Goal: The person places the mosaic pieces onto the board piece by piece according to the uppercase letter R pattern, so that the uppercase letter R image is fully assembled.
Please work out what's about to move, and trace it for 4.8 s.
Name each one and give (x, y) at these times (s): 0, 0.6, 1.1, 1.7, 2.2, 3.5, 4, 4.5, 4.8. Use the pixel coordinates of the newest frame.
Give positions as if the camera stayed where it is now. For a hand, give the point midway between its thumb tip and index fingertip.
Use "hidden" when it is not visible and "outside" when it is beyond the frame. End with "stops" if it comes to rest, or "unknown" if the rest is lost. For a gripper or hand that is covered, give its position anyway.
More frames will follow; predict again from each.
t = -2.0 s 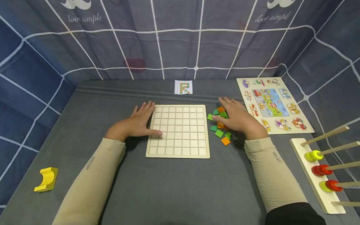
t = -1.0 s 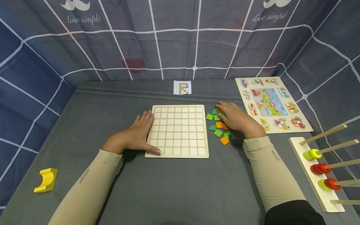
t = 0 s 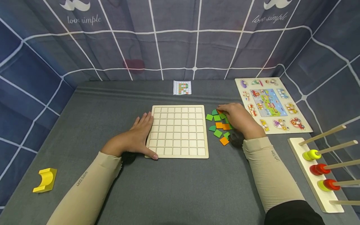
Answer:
orange square tile: hidden (221, 113) (221, 113) (221, 112) (220, 111) (190, 114) (177, 115) (170, 115) (169, 116)
right hand: (219, 110) (221, 112) (221, 112) (221, 111) (220, 110) (189, 114) (175, 116) (168, 116) (168, 116)

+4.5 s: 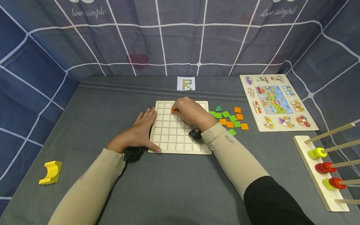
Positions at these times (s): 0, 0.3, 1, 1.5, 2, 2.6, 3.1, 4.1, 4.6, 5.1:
right hand: (172, 112) (172, 112) (172, 113) (172, 112) (183, 109) (205, 107) (219, 107) (223, 115) stops

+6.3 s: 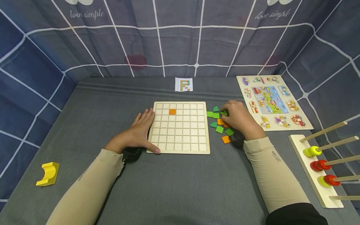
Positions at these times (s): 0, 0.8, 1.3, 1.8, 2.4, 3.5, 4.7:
light green square tile: (223, 113) (223, 113) (218, 111) (207, 111) (193, 109) (178, 111) (179, 112)
right hand: (222, 113) (222, 112) (219, 110) (207, 109) (191, 108) (176, 111) (178, 111)

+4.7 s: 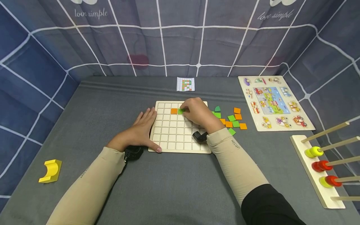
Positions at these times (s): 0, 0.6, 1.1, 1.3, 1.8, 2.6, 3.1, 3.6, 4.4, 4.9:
right hand: (180, 110) (188, 110) (202, 110) (207, 110) (219, 110) (232, 108) (234, 109) (235, 109) (231, 109) (230, 108)

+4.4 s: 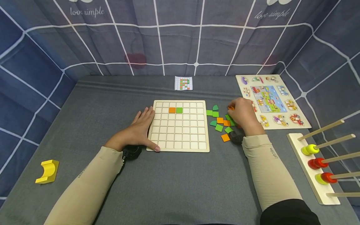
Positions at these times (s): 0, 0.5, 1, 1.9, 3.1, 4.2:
orange square tile: (231, 108) (230, 107) (225, 107) (201, 107) (187, 110) (187, 110)
right hand: (229, 108) (228, 107) (223, 107) (198, 107) (185, 110) (185, 109)

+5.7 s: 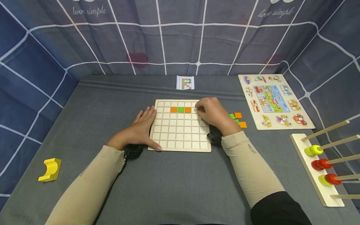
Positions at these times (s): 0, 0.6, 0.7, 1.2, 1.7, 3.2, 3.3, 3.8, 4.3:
right hand: (196, 109) (205, 109) (206, 109) (216, 110) (218, 109) (222, 108) (223, 108) (221, 106) (214, 107)

